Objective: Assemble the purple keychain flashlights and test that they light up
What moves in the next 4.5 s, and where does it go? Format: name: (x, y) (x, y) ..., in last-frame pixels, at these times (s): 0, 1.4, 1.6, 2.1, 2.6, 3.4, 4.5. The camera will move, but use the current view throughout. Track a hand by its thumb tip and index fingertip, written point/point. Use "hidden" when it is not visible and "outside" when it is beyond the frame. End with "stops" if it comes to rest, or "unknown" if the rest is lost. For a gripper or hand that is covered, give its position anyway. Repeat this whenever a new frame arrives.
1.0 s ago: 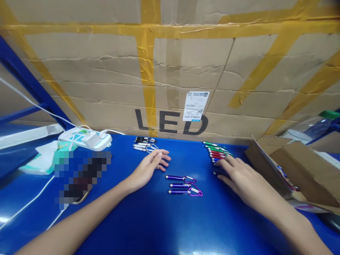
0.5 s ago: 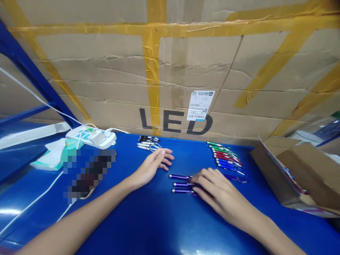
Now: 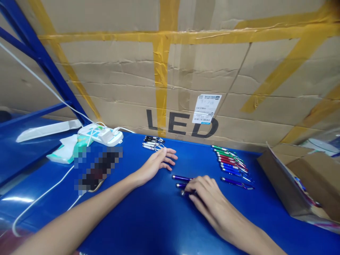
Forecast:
purple keychain flashlight: (188, 192) (201, 178) (198, 181) stops
left hand: (168, 145)/(176, 153) (155, 138)/(175, 150) stops
right hand: (192, 196)/(185, 195) (203, 186)/(193, 175) (205, 191)/(192, 176) (205, 193)/(192, 177) (204, 192)/(192, 178) (203, 193)/(191, 180) (202, 191)/(190, 181)

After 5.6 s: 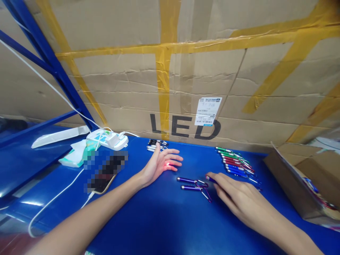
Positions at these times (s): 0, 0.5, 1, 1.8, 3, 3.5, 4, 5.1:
purple keychain flashlight: (211, 179) (207, 188) (241, 190) (240, 186) stops
purple keychain flashlight: (191, 188) (191, 188) (191, 188) (199, 192) (203, 190) (203, 189) (202, 189) (204, 185)
right hand: (216, 186)/(205, 175) (211, 191)/(200, 180) (245, 190)/(247, 192) (200, 194)/(194, 193) (205, 193)/(192, 179) (204, 192)/(192, 179) (205, 192)/(192, 177) (207, 192)/(197, 173)

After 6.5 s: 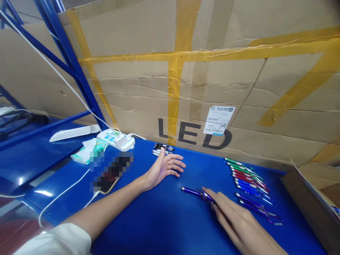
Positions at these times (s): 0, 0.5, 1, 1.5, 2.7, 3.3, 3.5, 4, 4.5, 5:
right hand: (215, 210)/(203, 190) (213, 211)/(202, 191) (211, 209)/(200, 190) (207, 211)/(196, 191) (209, 207)/(197, 192) (210, 211)/(198, 192) (209, 210)/(198, 191) (211, 212)/(199, 191) (209, 211)/(198, 191) (210, 216)/(200, 196)

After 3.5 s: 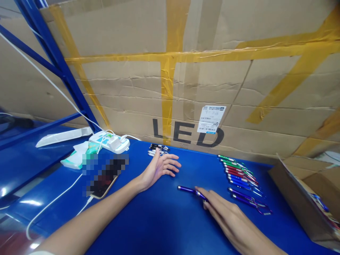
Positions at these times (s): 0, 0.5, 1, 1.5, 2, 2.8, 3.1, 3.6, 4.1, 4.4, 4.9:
right hand: (205, 206)/(194, 189) (207, 208)/(195, 189) (205, 208)/(194, 189) (206, 212)/(196, 194) (206, 208)/(195, 191) (208, 208)/(197, 191) (210, 206)/(198, 189) (212, 206)/(200, 190) (213, 204)/(200, 190) (214, 204)/(200, 191) (217, 208)/(200, 192)

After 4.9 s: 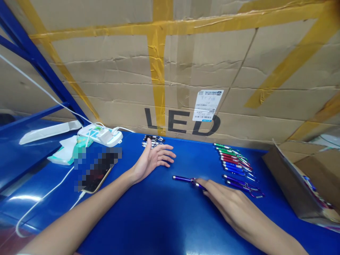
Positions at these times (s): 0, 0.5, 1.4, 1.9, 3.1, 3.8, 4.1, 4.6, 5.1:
purple keychain flashlight: (201, 186) (202, 185) (221, 185) (233, 193) (241, 190) stops
purple keychain flashlight: (182, 178) (182, 178) (182, 178) (182, 178) (194, 188) (193, 184) (191, 184) (193, 188) (193, 186)
left hand: (149, 136)/(173, 149) (150, 135)/(173, 149) (152, 136)/(174, 150) (153, 137)/(175, 150) (155, 139)/(175, 152) (154, 138)/(174, 152) (151, 137)/(173, 150) stops
right hand: (211, 195)/(195, 181) (210, 193)/(196, 180) (222, 188)/(224, 191) (240, 195)/(234, 190) (194, 192)/(191, 190) (194, 191)/(187, 186) (192, 191)/(190, 191) (197, 195)/(193, 193) (197, 193)/(192, 192)

